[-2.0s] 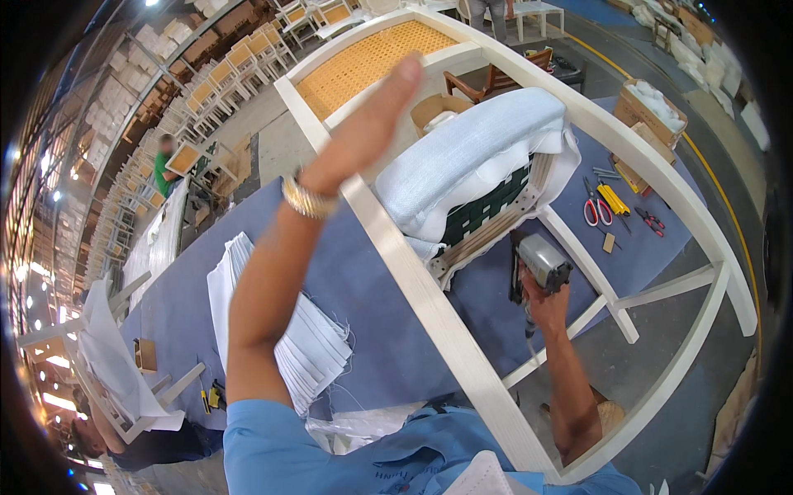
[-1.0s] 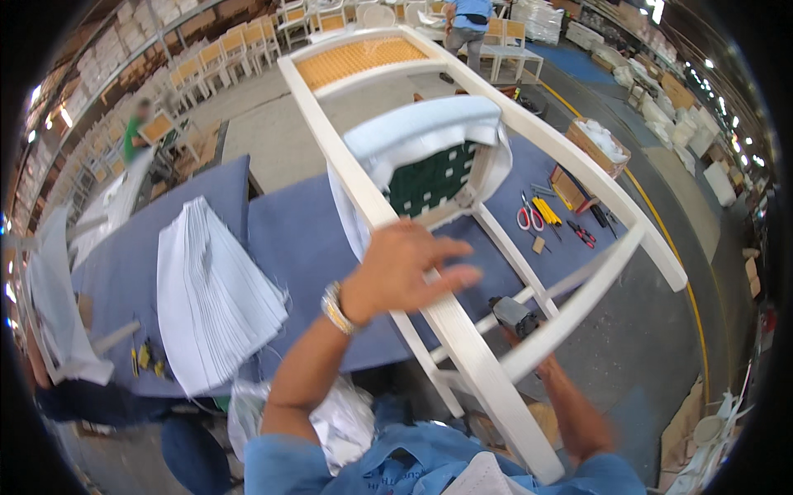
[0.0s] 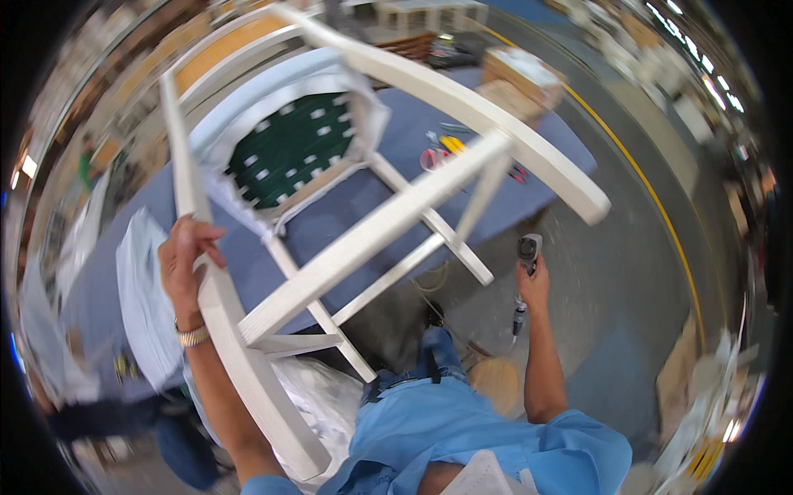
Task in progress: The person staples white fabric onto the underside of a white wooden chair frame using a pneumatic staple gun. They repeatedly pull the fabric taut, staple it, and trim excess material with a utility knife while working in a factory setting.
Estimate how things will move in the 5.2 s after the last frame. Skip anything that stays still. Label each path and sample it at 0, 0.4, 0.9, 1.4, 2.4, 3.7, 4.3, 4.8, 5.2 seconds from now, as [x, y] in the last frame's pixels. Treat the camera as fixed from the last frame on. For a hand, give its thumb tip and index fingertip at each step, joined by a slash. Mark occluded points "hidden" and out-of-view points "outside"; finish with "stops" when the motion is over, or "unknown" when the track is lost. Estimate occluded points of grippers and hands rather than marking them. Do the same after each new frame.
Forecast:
white wooden chair with upholstered seat: [295, 155] [296, 133] [284, 148] [268, 146] [280, 139] [284, 141] [293, 137] [275, 128] [280, 136]
silver pneumatic staple gun: [529, 254] [453, 189] [457, 193] stops
left hand: [185, 226]/[219, 229] [226, 239]/[227, 230] [220, 166]/[184, 159] [208, 159]/[195, 163] [211, 159]/[181, 159] [211, 168]/[179, 164] [247, 86]/[234, 110] [356, 142]/[347, 98] [260, 120]/[221, 94]
right hand: [517, 265]/[532, 250] [455, 208]/[462, 192] outside [192, 101]/[207, 104] [234, 108]/[234, 104] [263, 94]/[246, 91] outside/[276, 14] [271, 40]/[269, 56] [264, 64]/[263, 72]

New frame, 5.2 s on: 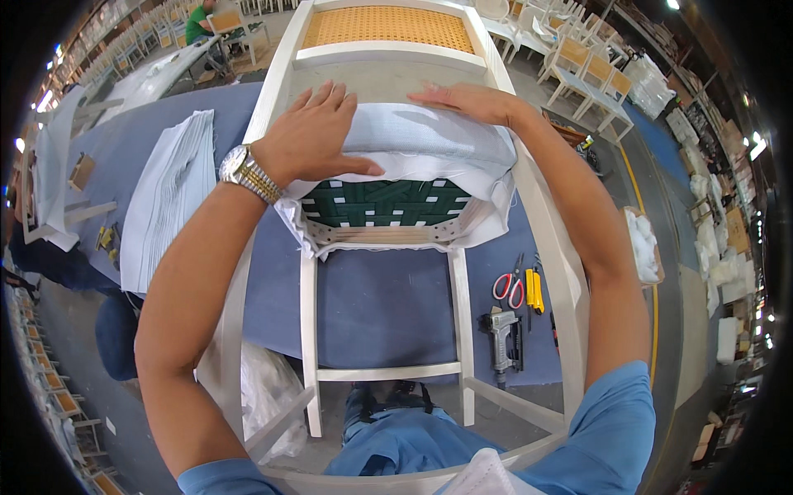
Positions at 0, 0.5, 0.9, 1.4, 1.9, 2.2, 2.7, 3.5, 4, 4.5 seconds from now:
white wooden chair with upholstered seat: [387, 204] [386, 208] [407, 209] [391, 207] [399, 209] [385, 206] [388, 201] [403, 224] [410, 209] [254, 207]
left hand: [375, 171]/[350, 95] [353, 117]/[324, 118] [470, 139]/[419, 128] [403, 66]/[382, 66] [440, 243]/[472, 177] [434, 331]/[443, 278] [426, 295]/[409, 259] [519, 465]/[488, 431] [204, 286]/[181, 275] [136, 439]/[140, 428]
right hand: [424, 95]/[416, 93] [437, 97]/[408, 89] [485, 57]/[475, 46] [452, 88]/[443, 85] [456, 90]/[439, 84] [398, 60]/[395, 60] [511, 174]/[509, 132] [441, 398]/[448, 391] [481, 395]/[480, 383] [512, 393]/[497, 336]

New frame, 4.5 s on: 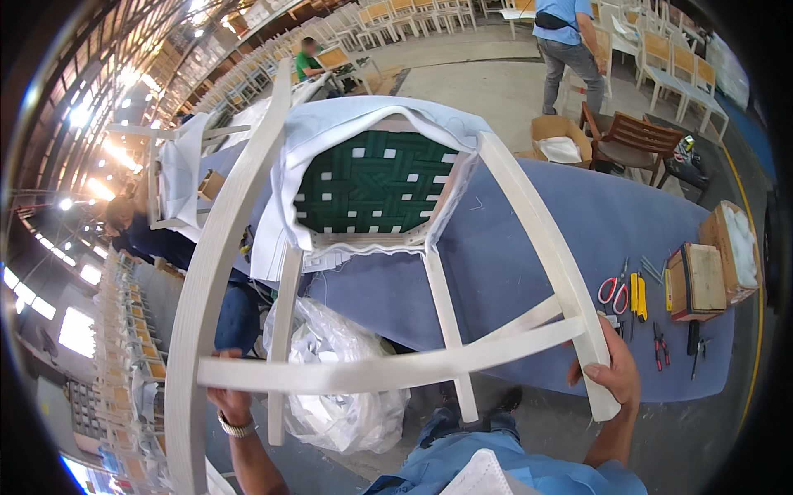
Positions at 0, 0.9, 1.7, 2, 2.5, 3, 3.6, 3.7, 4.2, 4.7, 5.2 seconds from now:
white wooden chair with upholstered seat: [374, 188] [444, 211] [517, 190] [513, 189] [526, 186] [527, 195] [539, 192] [536, 193] [538, 193] [522, 180] [519, 183]
silver pneumatic staple gun: [611, 327] [611, 327] [611, 327] [611, 327] [618, 346] [586, 440] [579, 254] [600, 217] [604, 189] stops
left hand: [225, 359]/[234, 355] [293, 324]/[310, 333] [311, 345]/[316, 327] [283, 165]/[298, 127] [597, 118]/[588, 105] [593, 160]/[596, 109] [593, 162]/[596, 108] [592, 160]/[599, 108] [578, 152]/[599, 108] [576, 143]/[601, 106] [580, 145]/[580, 104]
right hand: [590, 372]/[584, 314] [592, 485]/[646, 413] [543, 372]/[537, 365] [550, 383]/[549, 377] [587, 358]/[602, 346] [579, 446]/[588, 443] [546, 273]/[574, 258] [574, 230]/[587, 223] [577, 214]/[603, 191] [574, 213]/[603, 186] [578, 209]/[597, 193]

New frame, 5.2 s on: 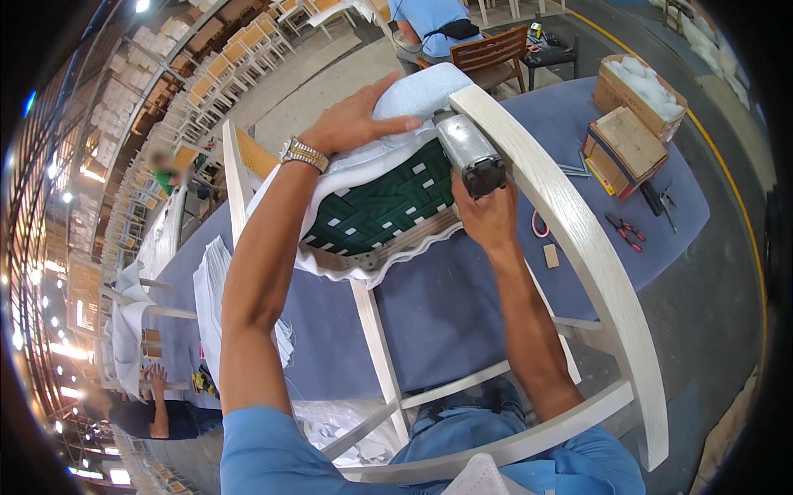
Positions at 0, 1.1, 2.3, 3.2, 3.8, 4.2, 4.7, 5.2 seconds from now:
white wooden chair with upholstered seat: [378, 204] [369, 211] [375, 210] [369, 214] [370, 215] [364, 211] [364, 214] [367, 219]
silver pneumatic staple gun: [468, 152] [447, 166] [407, 191] [408, 193] [377, 207] [358, 218] [382, 197] [353, 219]
left hand: [413, 122]/[393, 77] [404, 166]/[416, 100] [376, 157]/[370, 89] [370, 153]/[352, 104] [361, 165]/[348, 103] [347, 184]/[353, 113] [330, 133]/[334, 116] [350, 177]/[331, 117]
right hand: [453, 186]/[462, 156] [436, 201]/[447, 168] [407, 215]/[414, 190] [412, 220]/[420, 187] [389, 227]/[396, 202] [377, 232]/[381, 202] [396, 209]/[405, 201] [377, 236]/[381, 211]

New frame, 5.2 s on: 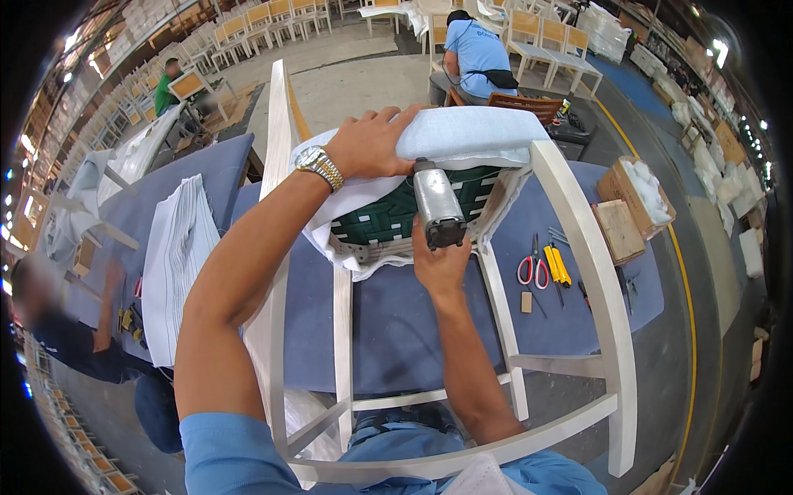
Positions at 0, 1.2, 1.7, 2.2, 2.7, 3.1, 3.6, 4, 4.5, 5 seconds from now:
white wooden chair with upholstered seat: [403, 213] [393, 211] [408, 210] [418, 205] [398, 205] [402, 210] [411, 205] [409, 201] [405, 203] [399, 207]
silver pneumatic staple gun: [437, 205] [443, 204] [409, 214] [390, 217] [400, 212] [409, 217] [368, 220] [354, 219] [362, 223] [336, 231]
left hand: [408, 168]/[414, 106] [387, 111]/[382, 96] [383, 174]/[392, 109] [372, 173]/[394, 109] [348, 126]/[346, 85] [365, 176]/[365, 116] [350, 176]/[363, 114] [339, 186]/[371, 126] [334, 188]/[346, 120] [321, 186]/[347, 119]
right hand: [413, 232]/[428, 210] [412, 223]/[424, 210] [393, 234]/[402, 217] [378, 244]/[392, 210] [383, 230]/[395, 213] [379, 240]/[391, 219] [356, 244]/[373, 212] [347, 245]/[367, 210] [348, 241]/[359, 220] [335, 256]/[351, 206]

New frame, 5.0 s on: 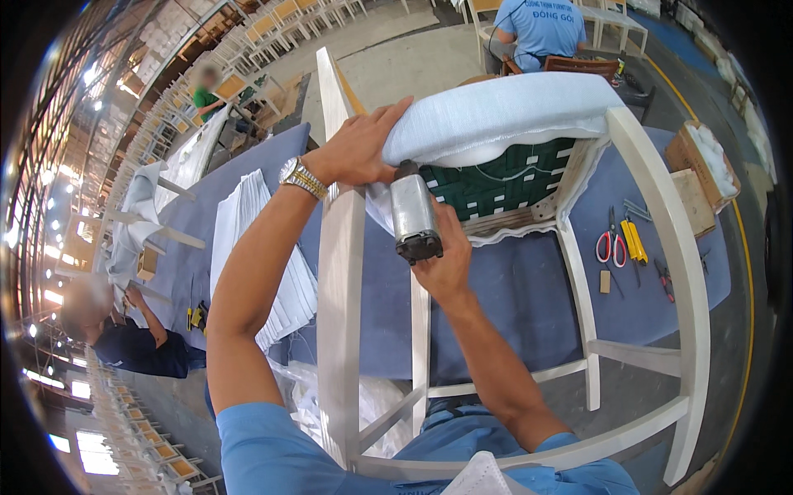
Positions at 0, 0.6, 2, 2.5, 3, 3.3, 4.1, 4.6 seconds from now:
white wooden chair with upholstered seat: [477, 186] [480, 182] [482, 183] [491, 185] [498, 180] [503, 175] [517, 180] [510, 177]
silver pneumatic staple gun: [413, 215] [418, 214] [381, 210] [523, 282] [551, 285] [574, 279] [586, 167] [596, 170]
left hand: [391, 169]/[409, 95] [386, 183]/[389, 108] [352, 73]/[362, 72] [505, 88]/[481, 84] [554, 35]/[533, 49] [572, 65]/[554, 82] [596, 92]/[570, 73] [553, 37]/[541, 39]
right hand: [413, 242]/[427, 188] [407, 240]/[420, 201] [390, 241]/[394, 201] [504, 292]/[517, 273] [529, 303]/[537, 291] [553, 287]/[563, 267] [569, 191]/[587, 163] [578, 184]/[589, 172]

